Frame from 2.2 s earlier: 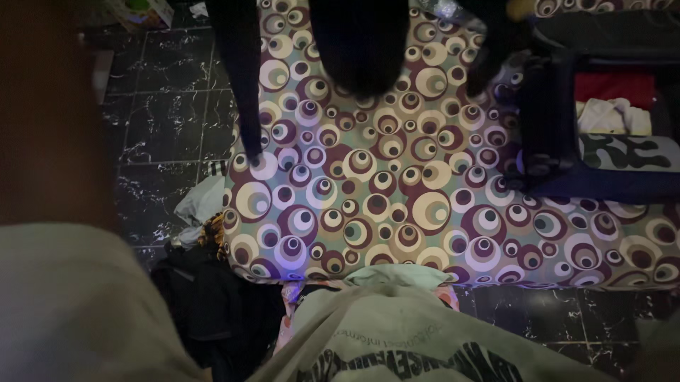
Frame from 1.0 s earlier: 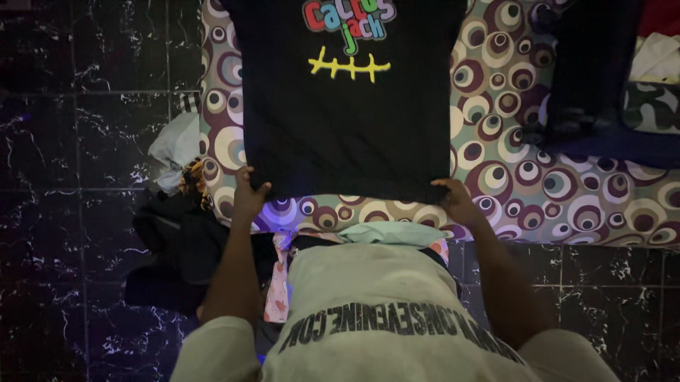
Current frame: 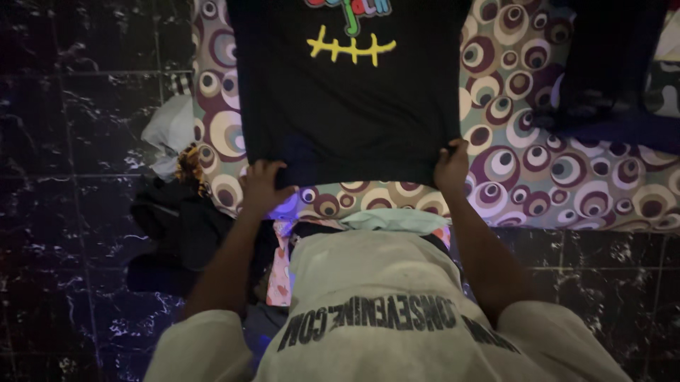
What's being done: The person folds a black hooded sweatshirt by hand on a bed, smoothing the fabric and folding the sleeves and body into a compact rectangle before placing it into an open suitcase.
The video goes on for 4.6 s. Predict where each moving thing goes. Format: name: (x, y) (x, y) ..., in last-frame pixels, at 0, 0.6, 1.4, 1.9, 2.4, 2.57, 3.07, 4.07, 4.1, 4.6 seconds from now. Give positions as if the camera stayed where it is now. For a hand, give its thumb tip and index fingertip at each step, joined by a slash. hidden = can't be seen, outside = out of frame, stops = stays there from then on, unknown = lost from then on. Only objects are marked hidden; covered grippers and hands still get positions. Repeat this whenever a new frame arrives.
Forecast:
black hooded sweatshirt with colorful print: (351, 62) (348, 48) (357, 42) (353, 37) (359, 41) (352, 41) (352, 38) (356, 44) (354, 44) (353, 34)
left hand: (298, 183)/(282, 160) (241, 52)/(229, 68) (253, 39)/(231, 49) (244, 46)/(223, 55) (310, 115)/(282, 92) (269, 127)/(241, 111) (265, 57)/(232, 36) (282, 69)/(240, 29) stops
right hand: (446, 150)/(456, 141) (456, 28)/(474, 8) unknown

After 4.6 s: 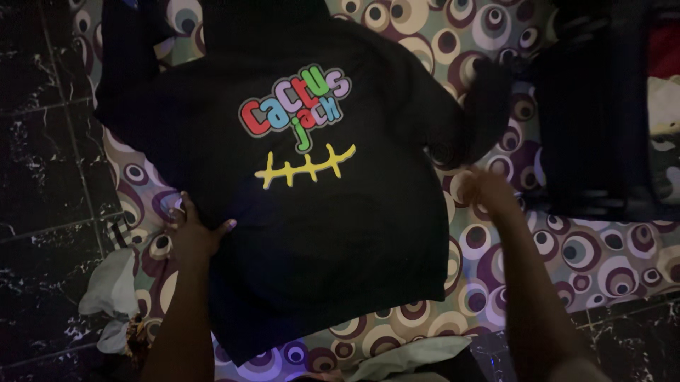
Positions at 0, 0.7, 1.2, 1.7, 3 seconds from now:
left hand: (237, 222)/(180, 191) (237, 217)/(182, 184) (235, 227)/(177, 207) (274, 223)/(266, 182) (276, 210)/(279, 200)
right hand: (480, 149)/(484, 150) (559, 79)/(608, 53) (577, 61)/(606, 29) unknown

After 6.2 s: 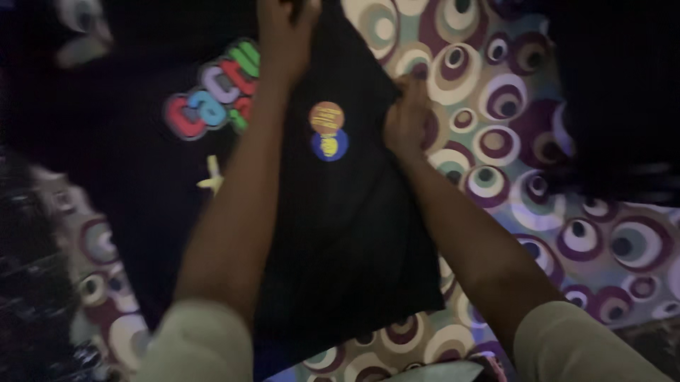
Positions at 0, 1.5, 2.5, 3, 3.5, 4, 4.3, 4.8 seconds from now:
black hooded sweatshirt with colorful print: (271, 170) (279, 198) (261, 206) (272, 195) (271, 201) (271, 193) (272, 191) (284, 191)
right hand: (395, 102)/(396, 78) (388, 130)/(394, 118) (283, 218)/(282, 175) (308, 165)/(328, 127) (304, 166)/(325, 125) (319, 127)/(341, 88) (326, 91)/(351, 57) (277, 149)/(304, 116)

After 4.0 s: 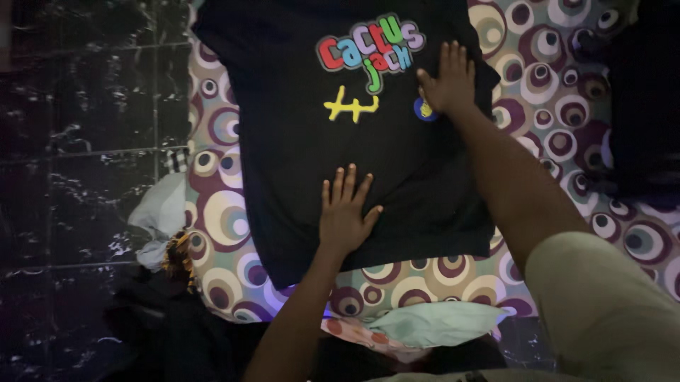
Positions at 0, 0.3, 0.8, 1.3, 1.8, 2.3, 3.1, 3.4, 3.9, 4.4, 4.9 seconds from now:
black hooded sweatshirt with colorful print: (363, 117) (364, 116) (370, 122) (365, 121) (372, 131) (372, 132) (374, 132) (355, 107) (374, 123) (376, 122) (368, 125)
left hand: (383, 208)/(370, 176) (379, 207)/(367, 175) (223, 77)/(237, 81) outside/(194, 1) (213, 16)/(201, 13) (156, 81)/(181, 77) (125, 144)/(134, 162) outside (358, 135)/(366, 138) (361, 164)/(354, 153) (227, 99)/(218, 84)
right hand: (422, 73)/(450, 45) (438, 43)/(470, 19) (383, 79)/(414, 57) (376, 85)/(406, 65) (374, 90)/(404, 69) (376, 95)/(405, 77) (379, 103)/(407, 85) (380, 102)/(407, 84) (386, 92)/(415, 74) (406, 90)/(422, 78) (383, 146)/(389, 147)

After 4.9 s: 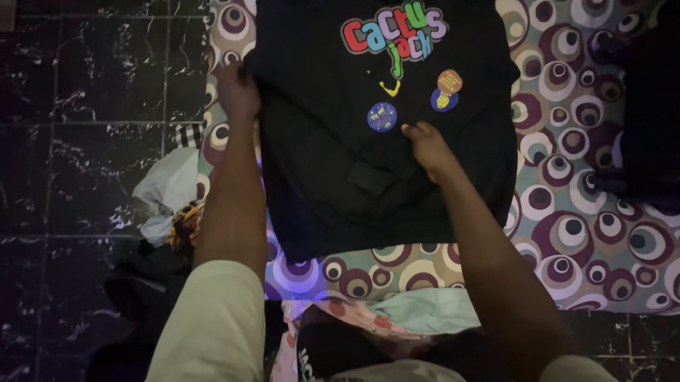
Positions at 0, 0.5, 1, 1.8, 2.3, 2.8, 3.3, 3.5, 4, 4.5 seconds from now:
black hooded sweatshirt with colorful print: (388, 106) (387, 103) (383, 106) (389, 119) (388, 113) (397, 115) (397, 120) (396, 117) (395, 117) (403, 120)
left hand: (243, 69)/(235, 52) (251, 74)/(242, 50) (251, 85)/(237, 66) (253, 92)/(245, 77) (251, 101)/(242, 88) (279, 48)/(276, 17) (307, 56)/(280, 26) (305, 46)/(272, 21) (396, 156)/(377, 121) (402, 235)/(381, 195)
right hand: (403, 128)/(407, 130) (413, 129)/(401, 133) (407, 134)/(395, 141) (396, 168)/(400, 154) (403, 172)/(406, 168) (410, 181)/(406, 177) (412, 178)/(406, 176) (409, 174)/(404, 173) (411, 176)/(407, 176) (510, 192)/(526, 192)

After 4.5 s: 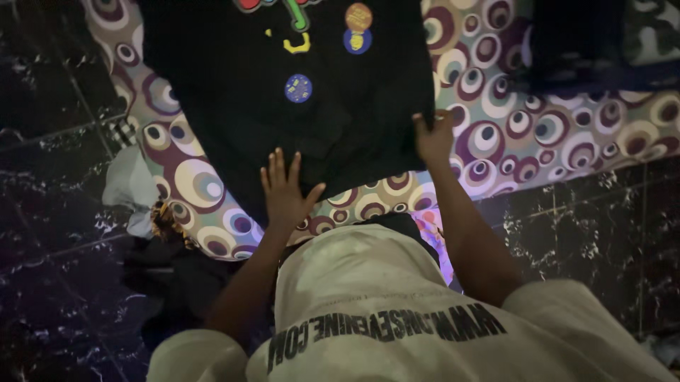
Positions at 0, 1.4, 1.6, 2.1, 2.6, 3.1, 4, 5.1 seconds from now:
black hooded sweatshirt with colorful print: (300, 64) (297, 76) (303, 74) (305, 67) (295, 74) (282, 79) (281, 81) (280, 85)
left hand: (324, 182)/(296, 149) (248, 195)/(221, 188) (287, 197)/(257, 173) (285, 207)/(248, 181) (278, 189)/(250, 177) (331, 137)/(313, 131) (332, 169)/(318, 160) (278, 202)/(250, 193)
right hand: (422, 114)/(438, 111) (367, 128)/(384, 105) (419, 135)/(444, 124) (430, 142)/(435, 130) (366, 167)/(372, 133) (339, 201)/(331, 167) (368, 144)/(383, 133) (305, 167)/(316, 128)

